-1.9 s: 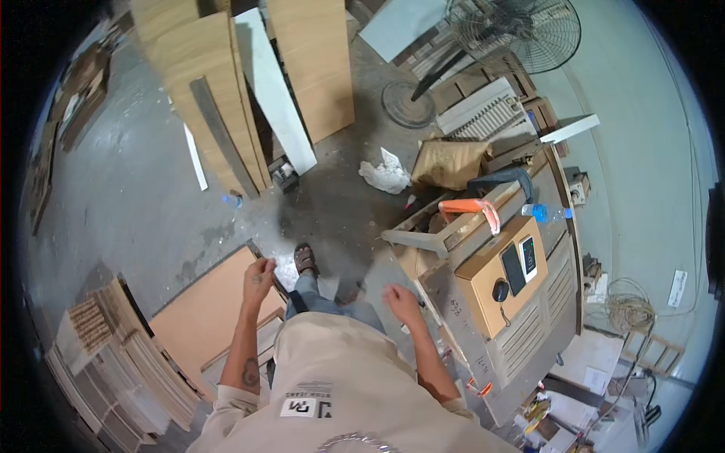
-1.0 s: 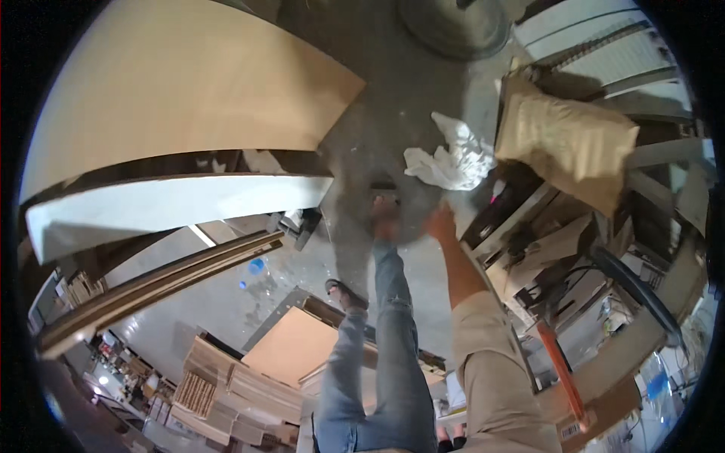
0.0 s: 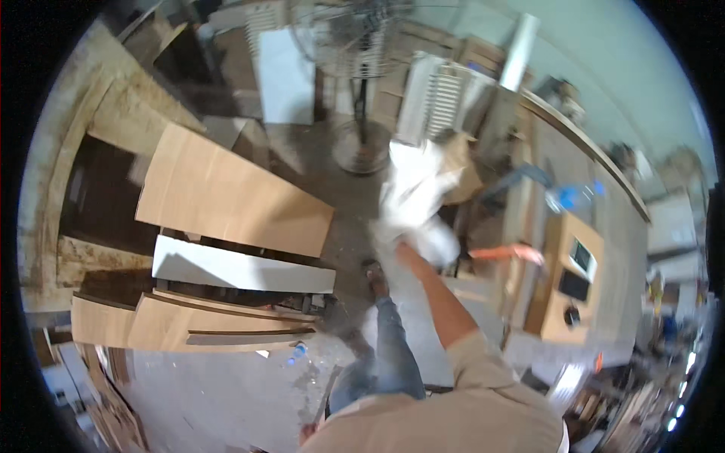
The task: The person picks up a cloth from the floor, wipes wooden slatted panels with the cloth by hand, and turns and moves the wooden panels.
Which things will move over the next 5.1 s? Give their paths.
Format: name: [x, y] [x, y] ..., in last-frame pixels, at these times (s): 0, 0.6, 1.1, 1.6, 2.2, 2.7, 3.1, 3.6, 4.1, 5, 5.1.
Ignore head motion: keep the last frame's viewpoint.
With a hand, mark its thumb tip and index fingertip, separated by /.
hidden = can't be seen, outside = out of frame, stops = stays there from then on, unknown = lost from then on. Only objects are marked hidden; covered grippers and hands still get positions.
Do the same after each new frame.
white cloth: [415, 198] [412, 387] [530, 444] [571, 436] [605, 389] [613, 340] [608, 341] [607, 340] [606, 339] [597, 319] [596, 318]
left hand: [318, 421]/[313, 416] [328, 352]/[336, 345] outside/[553, 433] [588, 424]/[586, 417] [622, 370]/[625, 361] [589, 321]/[592, 310] [587, 322]/[589, 310] [587, 323]/[589, 311] [588, 322]/[590, 310] [571, 339]/[566, 331] [572, 339]/[567, 331]
right hand: [400, 250]/[403, 247] [480, 422]/[471, 418] outside/[535, 450] [573, 440]/[569, 434] [595, 390]/[592, 384] [605, 332]/[605, 331] [602, 329]/[601, 327] [601, 330]/[601, 326] [603, 326]/[602, 322] [586, 325]/[583, 320] [584, 325]/[580, 320]

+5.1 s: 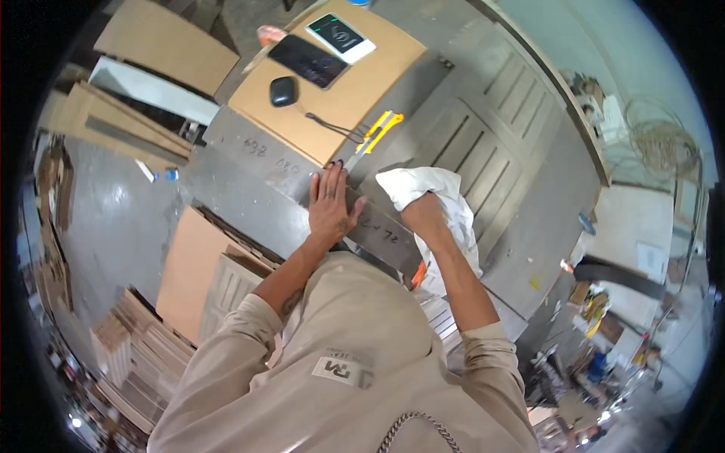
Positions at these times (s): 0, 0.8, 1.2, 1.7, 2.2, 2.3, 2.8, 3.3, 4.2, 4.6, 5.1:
white cloth: [436, 210] [432, 207] [441, 217] [469, 283] [475, 281] [468, 276] [442, 235] [439, 226] [528, 293] [536, 173] [534, 148]
left hand: [359, 199]/[342, 174] [362, 200]/[345, 174] [358, 201]/[347, 175] [443, 235]/[457, 211] [455, 259]/[463, 256] [428, 230]/[439, 224] [364, 226]/[363, 197] [359, 228]/[361, 199] [451, 101]/[441, 73] [453, 107]/[437, 77] [449, 107]/[433, 77]
right hand: [400, 199]/[395, 187] [403, 195]/[396, 184] [411, 190]/[406, 181] [478, 292]/[471, 276] [467, 267]/[484, 245] [438, 246]/[451, 223] [384, 216]/[379, 188] [380, 207]/[373, 182] [556, 276]/[560, 259] [564, 144]/[568, 127] [548, 110]/[550, 101]

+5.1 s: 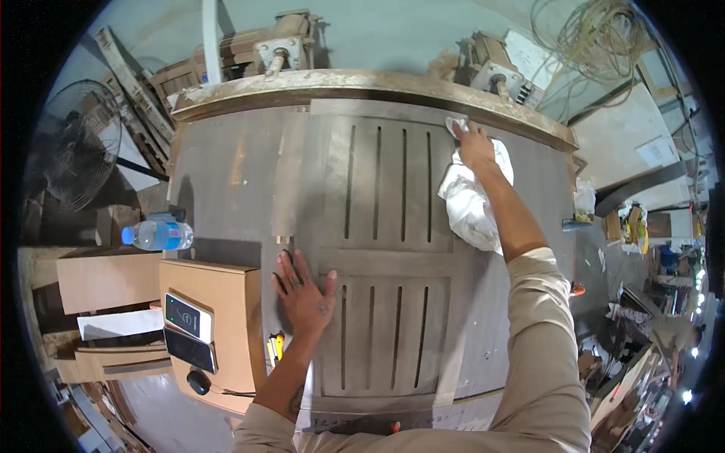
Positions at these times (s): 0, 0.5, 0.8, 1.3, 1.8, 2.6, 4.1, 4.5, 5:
white cloth: [473, 198] [483, 195] [494, 232] [453, 329] [260, 224] [229, 205] stops
slatted wooden door panel: [385, 260] [385, 260] [385, 260] [385, 260] [385, 260] [389, 259] [492, 369] [496, 374] [466, 358]
left hand: [333, 274]/[296, 253] [337, 273]/[300, 250] [334, 277]/[297, 254] [392, 354]/[368, 305] [239, 229]/[229, 197] [321, 318]/[293, 298] [400, 370]/[399, 363] [389, 371]/[402, 371] [359, 372]/[362, 364]
right hand: [462, 140]/[457, 123] [467, 138]/[468, 137] [508, 202]/[510, 196] [463, 358]/[461, 345] [430, 392]/[428, 370] [455, 369]/[470, 352] outside/[543, 444] [541, 451]/[555, 425] [526, 422]/[531, 396]

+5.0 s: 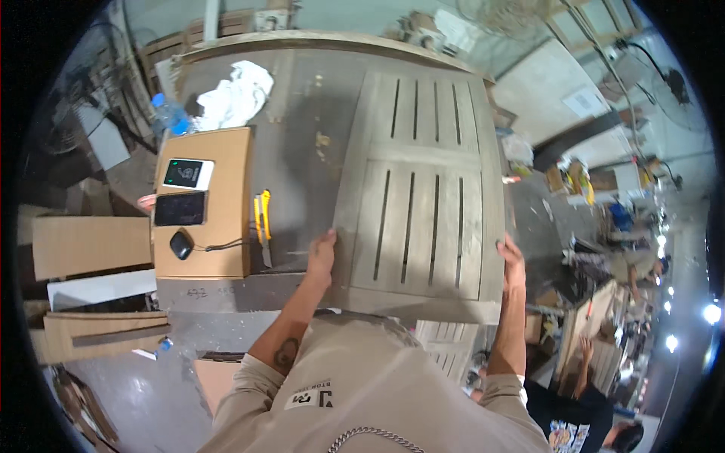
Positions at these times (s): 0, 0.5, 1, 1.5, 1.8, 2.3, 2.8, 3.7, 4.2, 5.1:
white cloth: [234, 96] [234, 96] [242, 90] [286, 27] [478, 281] [502, 327] [508, 359] [488, 327] [466, 304] [443, 289]
left hand: [333, 230]/[333, 237] [342, 232]/[337, 244] [235, 95]/[228, 87] outside [394, 205]/[394, 169] [469, 257]/[463, 249] [454, 316]/[456, 307] [400, 270]/[399, 262] [391, 263]/[392, 248] [392, 263]/[393, 248]
right hand: [499, 245]/[493, 229] [466, 230]/[463, 231] [462, 315]/[463, 311] [435, 313]/[436, 309] [452, 295]/[434, 262] [485, 337]/[488, 320] [506, 363]/[503, 353] [480, 323]/[494, 317] [469, 296]/[469, 287] [451, 285]/[451, 284]

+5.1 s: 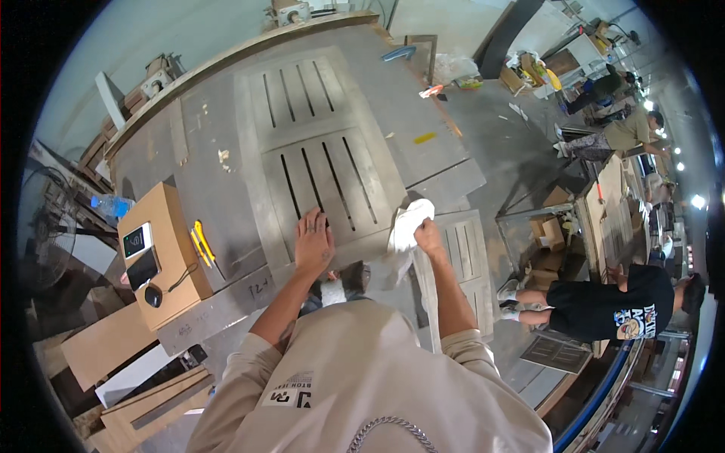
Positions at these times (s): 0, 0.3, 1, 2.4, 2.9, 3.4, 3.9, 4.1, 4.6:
white cloth: [406, 232] [423, 235] [320, 283] [316, 284] [315, 282] [312, 286] [352, 293] [386, 318] [413, 319]
left hand: [328, 231]/[322, 216] [320, 231]/[316, 218] [272, 228]/[277, 249] [276, 223]/[280, 247] [278, 224]/[281, 247] [278, 226]/[280, 245] [258, 248]/[265, 260] [263, 266]/[267, 280] [299, 269]/[285, 288]
right hand: [417, 224]/[419, 223] [431, 234]/[430, 233] [314, 305]/[319, 303] [318, 291]/[313, 281] [302, 296]/[305, 294] [299, 297]/[302, 293] [379, 296]/[377, 285] [432, 324]/[423, 311] [458, 326]/[447, 311]

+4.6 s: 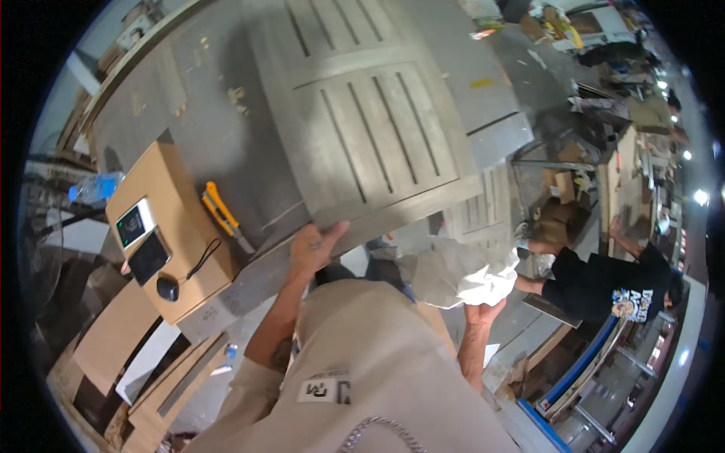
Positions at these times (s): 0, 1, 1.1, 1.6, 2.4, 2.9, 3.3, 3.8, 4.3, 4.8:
white cloth: [462, 274] [438, 83] [443, 83] [438, 67] [247, 40] [235, 61] [491, 290] [415, 335] [445, 295] [443, 295]
left hand: [348, 225]/[325, 245] [227, 131]/[207, 127] [232, 126]/[211, 121] [234, 123]/[213, 119] [246, 119]/[222, 119] [247, 122]/[225, 125] [230, 103]/[212, 106] [261, 107]/[251, 103] [277, 184]/[270, 187] [221, 294]/[218, 282]
right hand: [506, 284]/[497, 269] [453, 89]/[452, 90] [446, 82]/[445, 84] [415, 60]/[417, 61] [200, 63]/[217, 53] [249, 62]/[238, 65] [514, 324]/[512, 308] [435, 342]/[435, 332] [445, 283]/[444, 304] [450, 290]/[444, 304]

